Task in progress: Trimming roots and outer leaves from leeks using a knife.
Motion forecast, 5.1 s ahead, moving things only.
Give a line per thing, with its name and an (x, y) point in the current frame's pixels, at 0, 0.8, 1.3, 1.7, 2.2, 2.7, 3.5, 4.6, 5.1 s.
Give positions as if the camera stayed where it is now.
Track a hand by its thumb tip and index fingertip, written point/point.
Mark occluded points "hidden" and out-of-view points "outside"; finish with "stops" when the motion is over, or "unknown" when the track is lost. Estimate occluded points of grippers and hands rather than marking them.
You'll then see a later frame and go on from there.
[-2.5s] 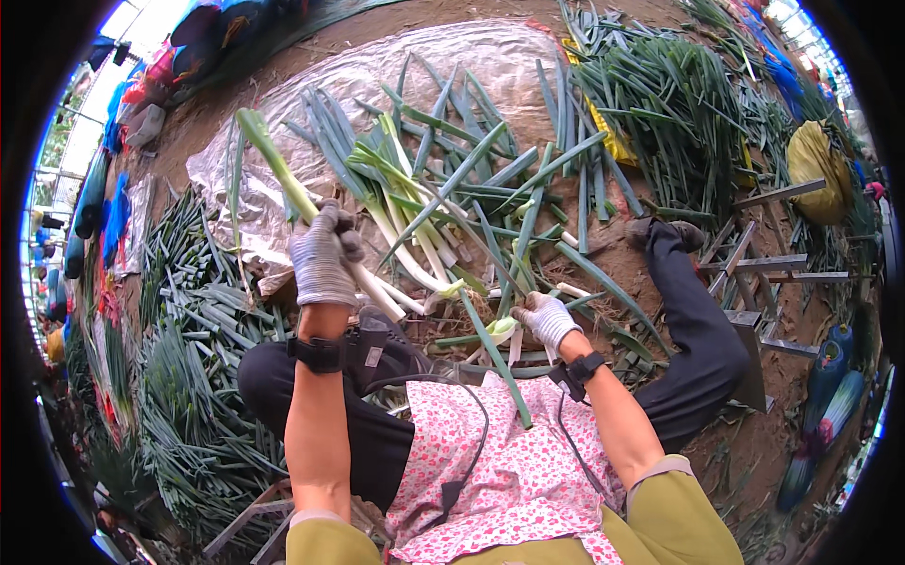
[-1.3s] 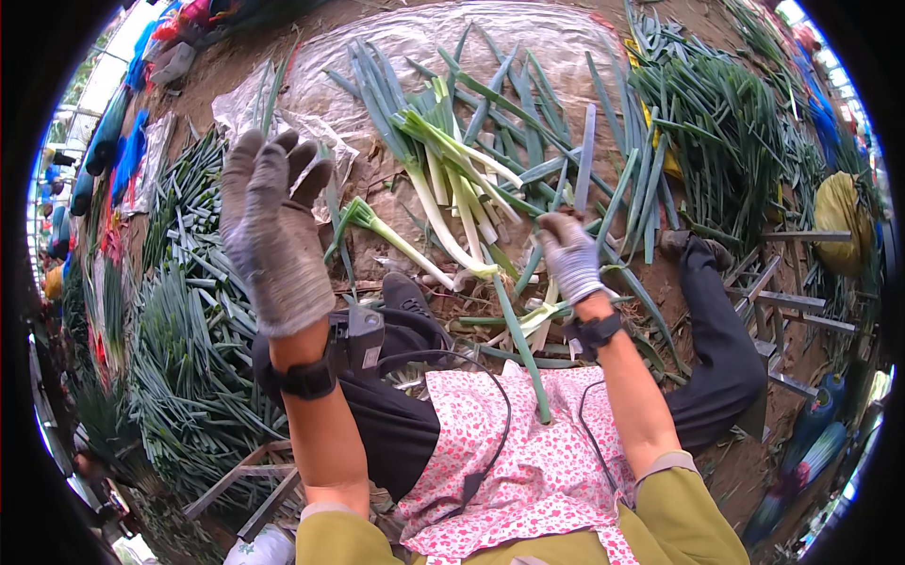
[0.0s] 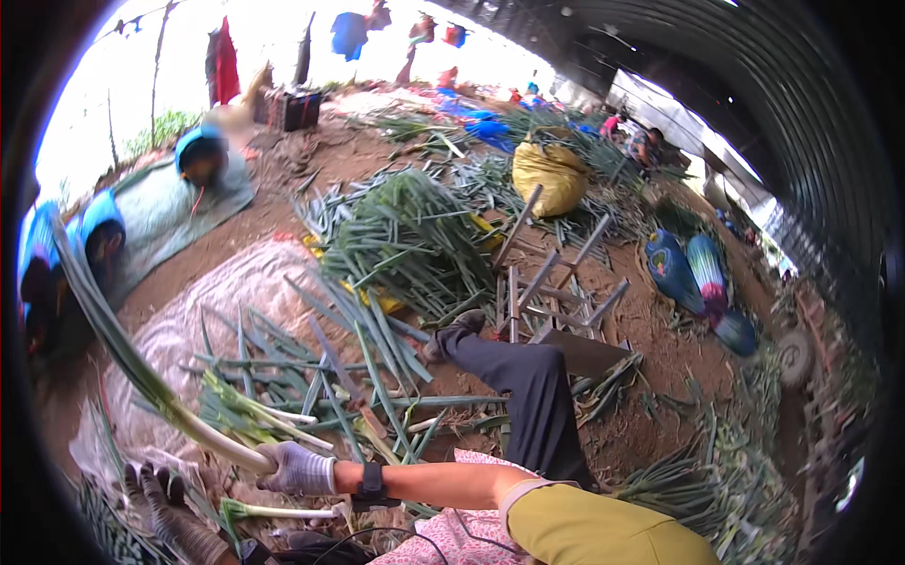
whole leek with roots and long leaves: (153, 393) (293, 353) (327, 385) (409, 378) (658, 274) (718, 269) (636, 220) (553, 272) (560, 275)
small folding stool with red seat: hidden hidden hidden hidden hidden hidden (786, 403) (746, 442) (663, 475)
left hand: (142, 474)/(132, 463) (271, 376)/(268, 340) (336, 362)/(318, 323) (512, 247)/(487, 234) (762, 191)/(749, 192) (783, 215)/(776, 221) (707, 194)/(702, 199) (615, 233)/(610, 235) (634, 306)/(628, 305)
right hand: (260, 483)/(259, 467) (448, 485)/(441, 458) (506, 342)/(491, 342) (613, 309)/(612, 313) (783, 343)/(780, 340) (818, 388)/(817, 381) (840, 420)/(841, 411) (758, 417)/(755, 422) (696, 374)/(689, 370)

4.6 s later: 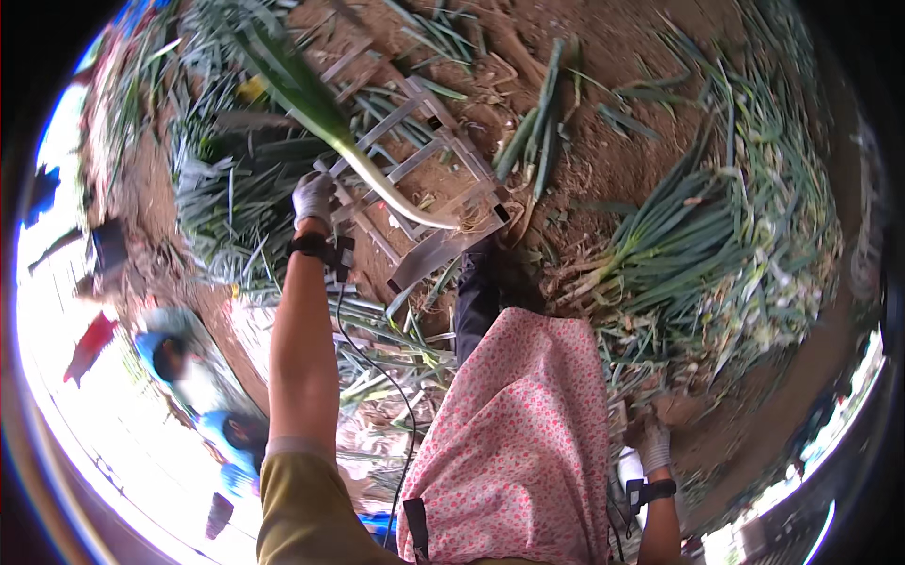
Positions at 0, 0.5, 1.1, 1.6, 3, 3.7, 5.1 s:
single trimmed leek: (404, 413) (404, 413) (404, 413) (404, 409) (386, 504) (359, 440) (346, 457)
bunch of trimmed leeks: (357, 389) (357, 389) (357, 389) (357, 389) (357, 389) (353, 393) (337, 448)
small folding stool with red seat: (632, 414) (521, 443) (428, 455) (428, 455) (428, 455) (428, 455) hidden
left hand: (324, 173)/(325, 168) (413, 384)/(409, 371) (451, 485)/(455, 479) (392, 422)/(397, 427) (384, 517)/(384, 514) (352, 445)/(352, 446) (340, 458)/(339, 459)
right hand: (647, 410)/(639, 415) (551, 365)/(551, 338) (390, 431)/(389, 424) (369, 416)/(368, 411) (292, 462)/(283, 459) (343, 397)/(343, 387) (342, 462)/(340, 460)

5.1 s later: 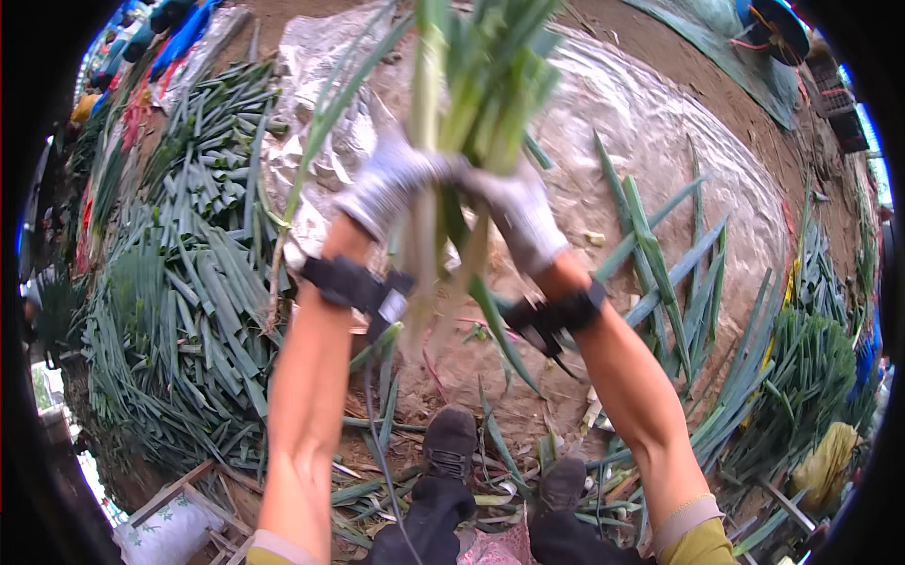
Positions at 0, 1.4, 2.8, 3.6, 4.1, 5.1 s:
long knife with wooden handle: (686, 412) (686, 412) (686, 412) (686, 412) (704, 438) (708, 344)
single trimmed leek: (423, 155) (457, 204) hidden hidden hidden hidden
bunch of trimmed leeks: (481, 141) (381, 129) stops
short white leek stalk piece: hidden (612, 363) (326, 173) stops
long loose green leek leaf: hidden (473, 308) (473, 308) (473, 308) (473, 308) (452, 242)
left hand: (467, 161)/(441, 123) (597, 402)/(599, 390) (373, 210)/(325, 157) (449, 332)/(437, 290) (477, 361)/(472, 325) (534, 323)/(502, 273)
right hand: (458, 178)/(459, 157) (596, 449)/(607, 437) (595, 452)/(598, 444) (646, 473)/(654, 475) (668, 475)/(678, 472) (666, 439)/(674, 418)

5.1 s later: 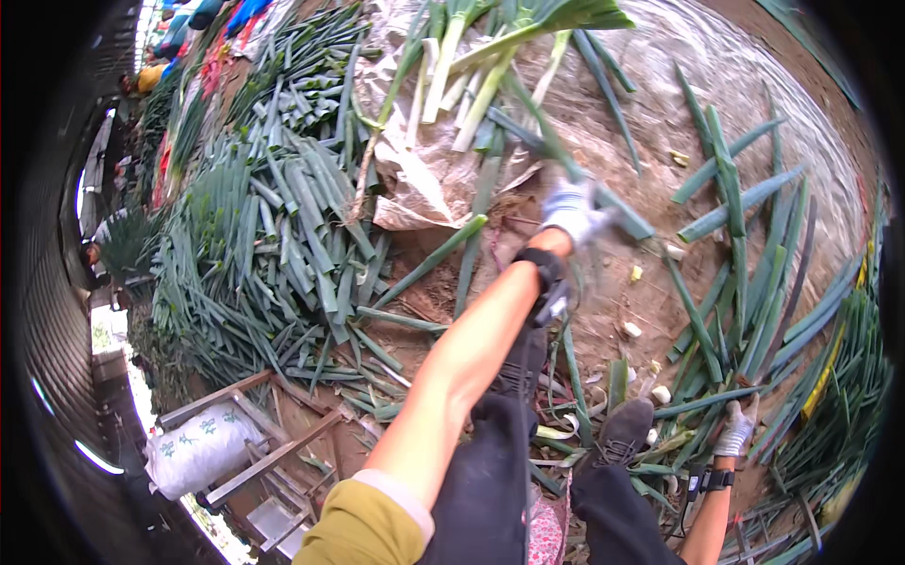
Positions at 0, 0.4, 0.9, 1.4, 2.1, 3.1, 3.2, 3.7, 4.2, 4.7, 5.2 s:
long knife with wooden handle: (785, 311) (793, 316) (762, 258) (778, 241) hidden hidden hidden outside outside (454, 152) (454, 152)
left hand: (619, 225)/(591, 175) (644, 408)/(661, 383) (648, 451)/(668, 413) (614, 389)/(609, 370) unknown
right hand: (733, 404)/(744, 383) (740, 412)/(757, 392) (677, 377)/(691, 344) (663, 433)/(691, 393) outside unknown

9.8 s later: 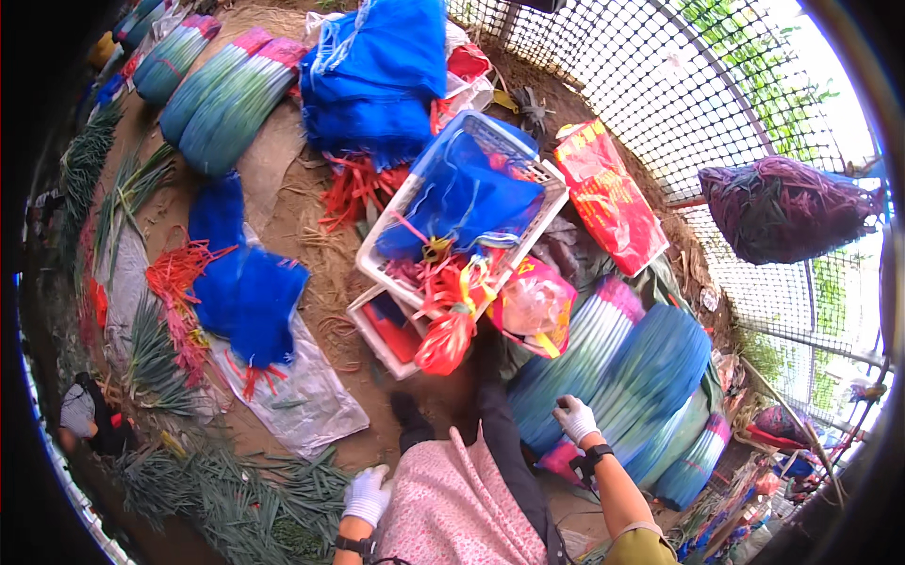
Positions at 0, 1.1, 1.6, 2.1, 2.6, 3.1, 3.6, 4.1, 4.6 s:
flat white woven sack with green print: (287, 388) (287, 388) (287, 388) (287, 388) (287, 388) (305, 396) (275, 424) (197, 430) (179, 498)
blue mesh bags with red drawstrings: (257, 304) (257, 304) (257, 304) (257, 304) (257, 304) (257, 304) (201, 431) (150, 501) hidden
left hand: (392, 485)/(385, 472) (385, 486)/(381, 478) (364, 517)/(362, 508) (361, 531)/(361, 525) (359, 524)/(362, 523) (338, 523)/(336, 523) (338, 538)/(340, 538) outside/(351, 563) outside
right hand: (558, 405)/(563, 395) (501, 366)/(500, 366) (469, 412)/(469, 412) (370, 446)/(373, 443) (332, 442)/(331, 430) (309, 435)/(316, 430) (249, 473)/(252, 471) (152, 501)/(155, 500) unknown

